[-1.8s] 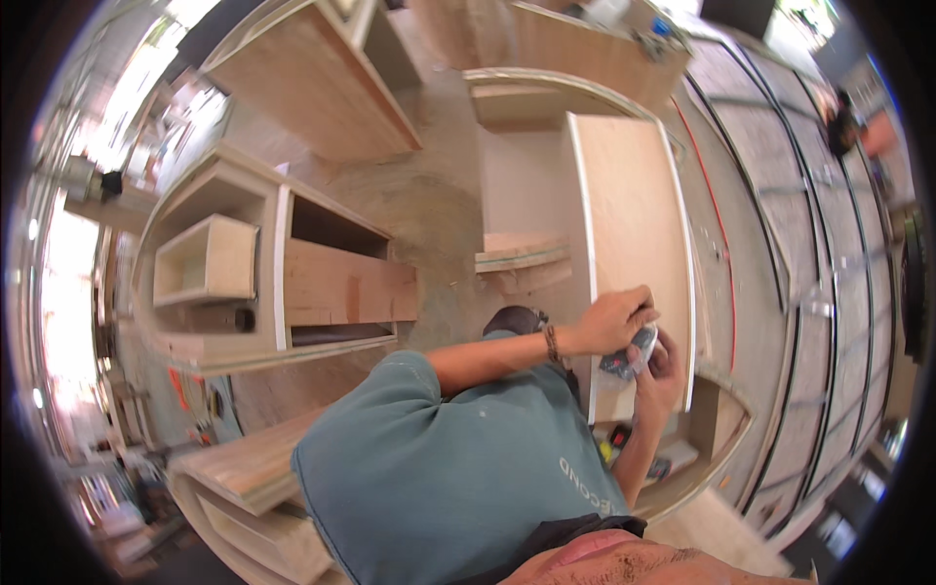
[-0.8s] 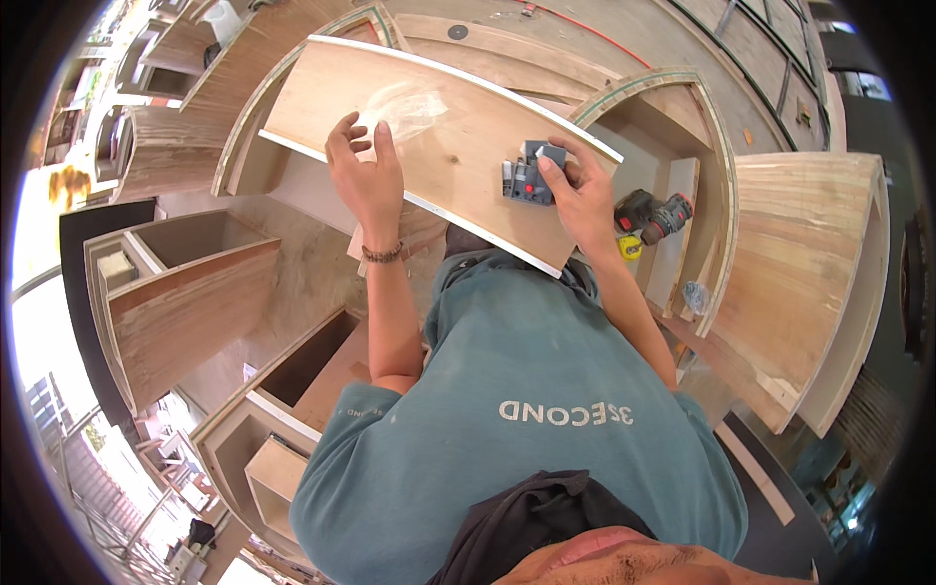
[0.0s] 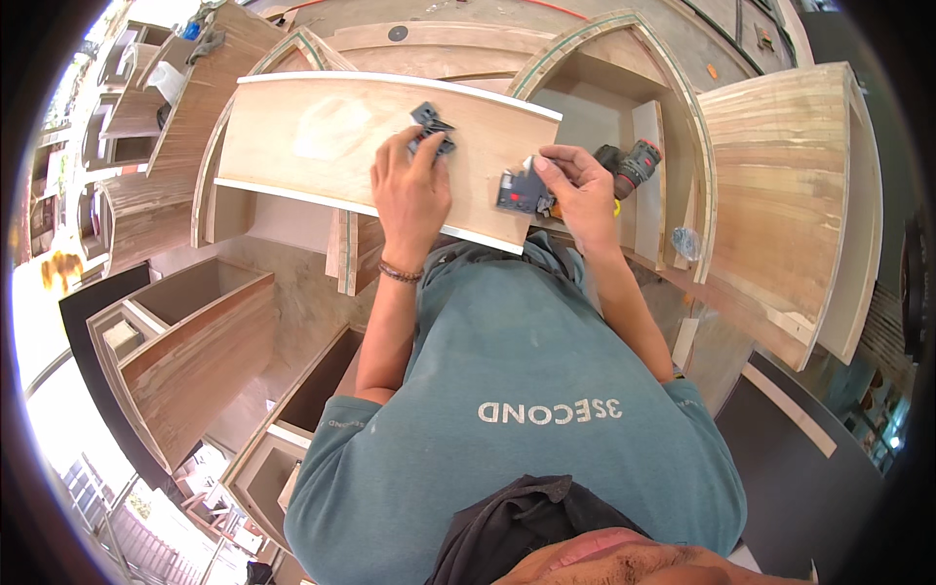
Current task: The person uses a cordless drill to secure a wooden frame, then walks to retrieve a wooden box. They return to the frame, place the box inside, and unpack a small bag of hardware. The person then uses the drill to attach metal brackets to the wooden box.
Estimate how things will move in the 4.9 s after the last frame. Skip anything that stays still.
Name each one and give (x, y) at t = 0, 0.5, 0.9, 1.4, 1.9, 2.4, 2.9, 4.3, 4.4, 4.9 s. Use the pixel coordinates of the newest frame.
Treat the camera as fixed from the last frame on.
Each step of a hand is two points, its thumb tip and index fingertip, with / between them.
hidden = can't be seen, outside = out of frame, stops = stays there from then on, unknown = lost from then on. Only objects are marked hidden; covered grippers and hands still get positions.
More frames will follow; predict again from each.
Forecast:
grey bracket with red button: (433, 127) (426, 135) (426, 135) (426, 135) (426, 135) (426, 135) (482, 138) (530, 136) stops
grey bracket with red button: (524, 189) (511, 188) (518, 205) (523, 167) (517, 179) (502, 216) stops
left hand: (446, 161)/(443, 136) (515, 204)/(502, 161) (517, 219)/(506, 171) (524, 191)/(506, 145) (509, 201)/(514, 173) (468, 204)/(465, 180) (496, 153)/(470, 125) (512, 156)/(521, 125) (513, 155)/(521, 125) (510, 160)/(515, 119)
right hand: (539, 161)/(539, 152) (548, 186)/(546, 175) (542, 218)/(539, 203) (546, 184)/(551, 166) (533, 198)/(537, 168) (522, 229)/(526, 205) (548, 181)/(553, 160) (549, 137)/(564, 133) (549, 136)/(559, 131) (563, 129)/(560, 128)

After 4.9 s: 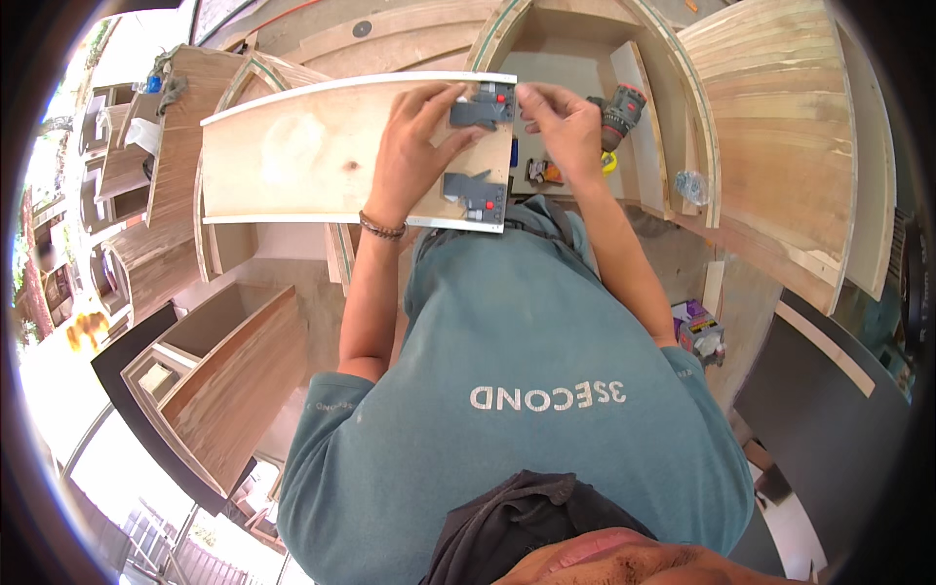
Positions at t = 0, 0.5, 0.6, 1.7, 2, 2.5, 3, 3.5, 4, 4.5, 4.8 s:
grey and red cordless drill: (619, 116) (619, 116) (619, 116) (619, 116) (619, 116) (619, 116) (619, 116) (602, 114) (675, 100) (656, 212) (653, 221)
small silver screw: hidden hidden hidden hidden hidden (605, 193) (569, 190) (551, 168) (529, 144) (505, 118) (532, 128)
left hand: (473, 136)/(466, 94) (476, 218)/(480, 175) (475, 217)/(479, 174) (522, 218)/(530, 187) (534, 217)/(544, 189) (573, 178)/(600, 185) (558, 188)/(571, 190) (420, 179)/(418, 168) (363, 130)/(364, 123) (495, 123)/(511, 118) (523, 131)/(541, 124)
right hand: (524, 91)/(524, 91) (568, 150)/(564, 150) (575, 158)/(571, 158) (687, 187)/(690, 189) (694, 185)/(696, 185) (621, 197)/(621, 184) (636, 159)/(635, 144) (585, 124)/(593, 97) (645, 99)/(665, 82) (631, 233)/(633, 185) (620, 245)/(635, 183)

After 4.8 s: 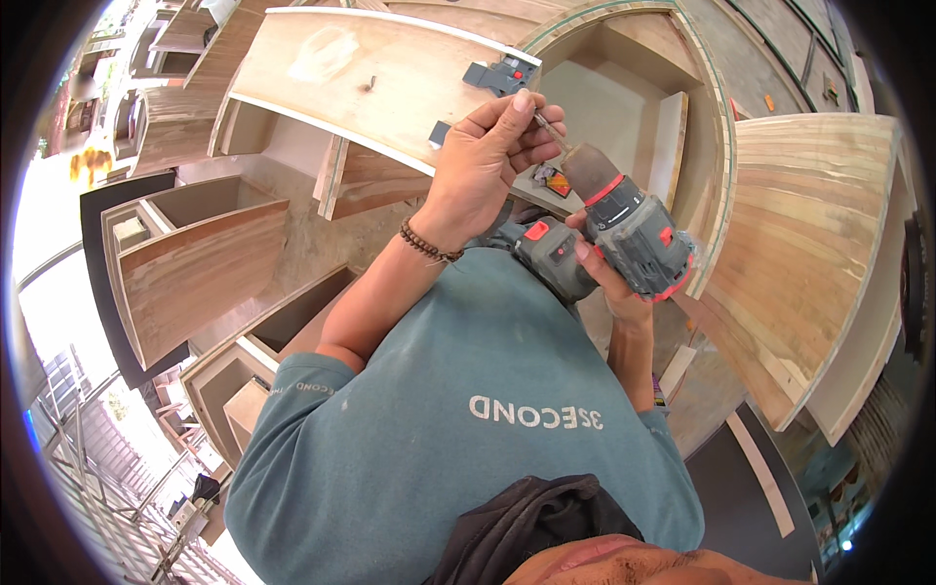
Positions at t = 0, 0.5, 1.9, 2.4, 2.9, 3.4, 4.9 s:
grey bracket with red button: (502, 75) (502, 75) (519, 83) stops
grey and red cordless drill: (619, 234) (617, 247) (610, 261) (615, 232) (626, 121) (606, 84) (602, 48)
small silver screw: (528, 99) (559, 117) (609, 121) (590, 90) (533, 67) (527, 67) (523, 64)
left hand: (516, 97)/(540, 101) (553, 115)/(577, 121) (492, 103)/(519, 81) (493, 100)/(516, 76) (498, 102)/(519, 78) stops
right hand: (578, 248)/(616, 194) (575, 254)/(599, 216) (571, 247)/(604, 224) (569, 221)/(607, 199) (598, 154)/(635, 129) (597, 126)/(627, 101) (604, 88)/(623, 65)

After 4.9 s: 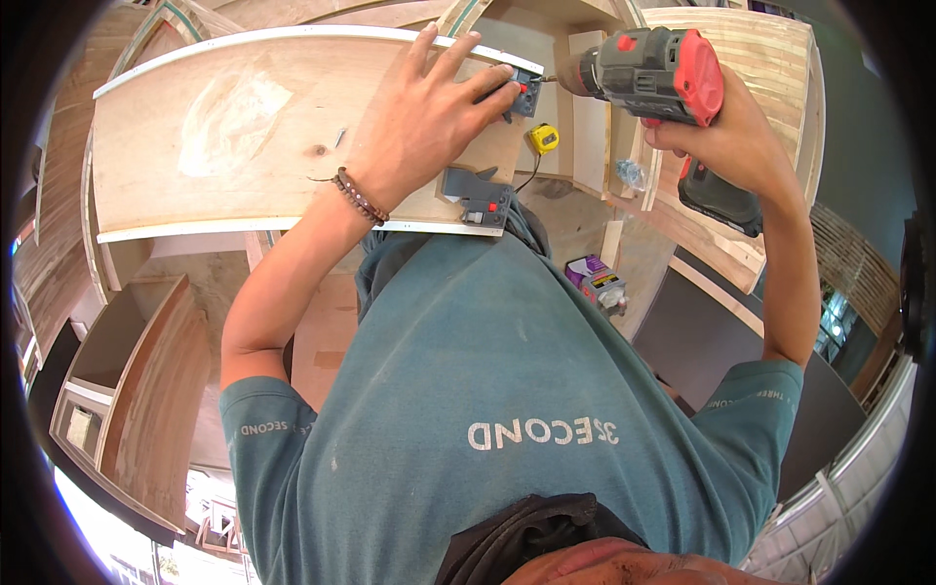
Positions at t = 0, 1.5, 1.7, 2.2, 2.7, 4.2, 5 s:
grey and red cordless drill: (655, 85) (649, 95) (647, 95) (639, 90) (634, 86) (652, 178) (638, 108)
small silver screw: (339, 137) (339, 137) (339, 137) (339, 137) (339, 137) (511, 141) (535, 98)
right hand: (662, 134)/(659, 92) (661, 124)/(667, 85) (659, 129)/(663, 91) (652, 123)/(655, 83) (650, 118)/(649, 79) (642, 232)/(661, 145) (645, 157)/(651, 111)

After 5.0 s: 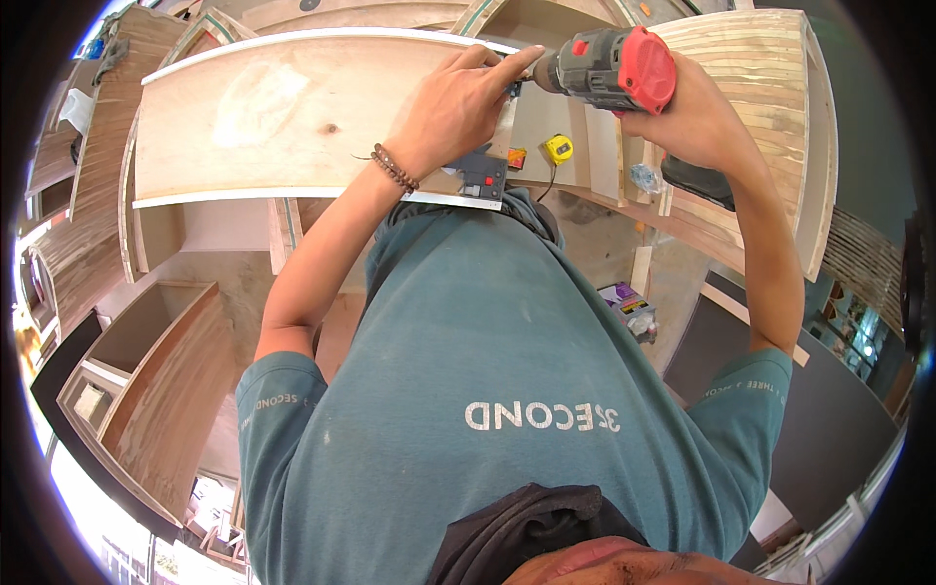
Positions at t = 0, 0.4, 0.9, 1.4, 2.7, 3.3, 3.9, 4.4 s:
grey bracket with red button: (512, 82) (509, 84) (504, 76) (496, 76) stops
grey and red cordless drill: (611, 73) (611, 70) (605, 56) (602, 63) (595, 69) (641, 140) (616, 267) (597, 281)
left hand: (499, 97)/(539, 47) (496, 98)/(528, 49) (498, 91)/(522, 31) (491, 101)/(503, 42) (494, 102)/(503, 42) (491, 93)/(496, 40) (617, 139)/(628, 123) (628, 171)/(626, 173)
right hand: (625, 117)/(627, 77) (624, 112)/(627, 78) (626, 100)/(617, 57) (630, 102)/(625, 58) (625, 94)/(615, 52) (631, 176)/(644, 107) (598, 273)/(613, 266) (582, 287)/(598, 277)

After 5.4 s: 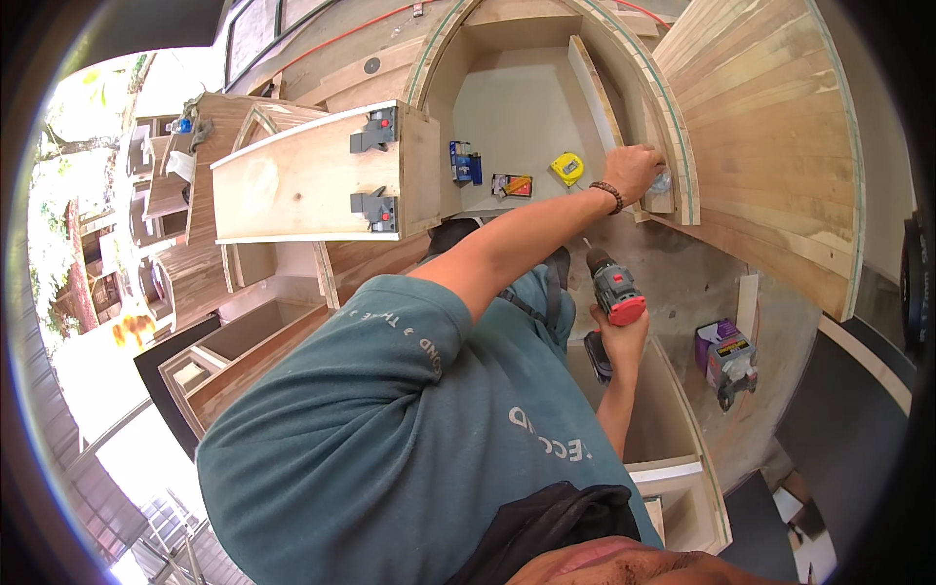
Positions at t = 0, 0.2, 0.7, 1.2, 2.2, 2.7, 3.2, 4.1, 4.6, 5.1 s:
grey bracket with red button: (374, 209) (374, 209) (374, 209) (374, 209) (385, 212) (388, 211) (386, 211) (392, 217) stops
grey and red cordless drill: (613, 292) (620, 291) (614, 272) (507, 269) (475, 264) (468, 272) (450, 264) (406, 274) stops
small silver screw: hidden hidden (488, 173) (403, 180) (396, 165) (393, 186) (382, 194) (377, 224) stops
left hand: (660, 169)/(657, 166) (643, 144)/(640, 150) (478, 169)/(494, 162) (388, 174)/(412, 173) (394, 220)/(397, 190) (399, 220)/(399, 193) (396, 223)/(399, 195) (401, 238)/(406, 196) stops
right hand: (595, 310)/(615, 291) (601, 306)/(621, 288) (583, 284)/(607, 239) (481, 286)/(499, 220) (451, 290)/(470, 220) (445, 296)/(466, 228) (438, 294)/(446, 222) (410, 300)/(409, 231) stops

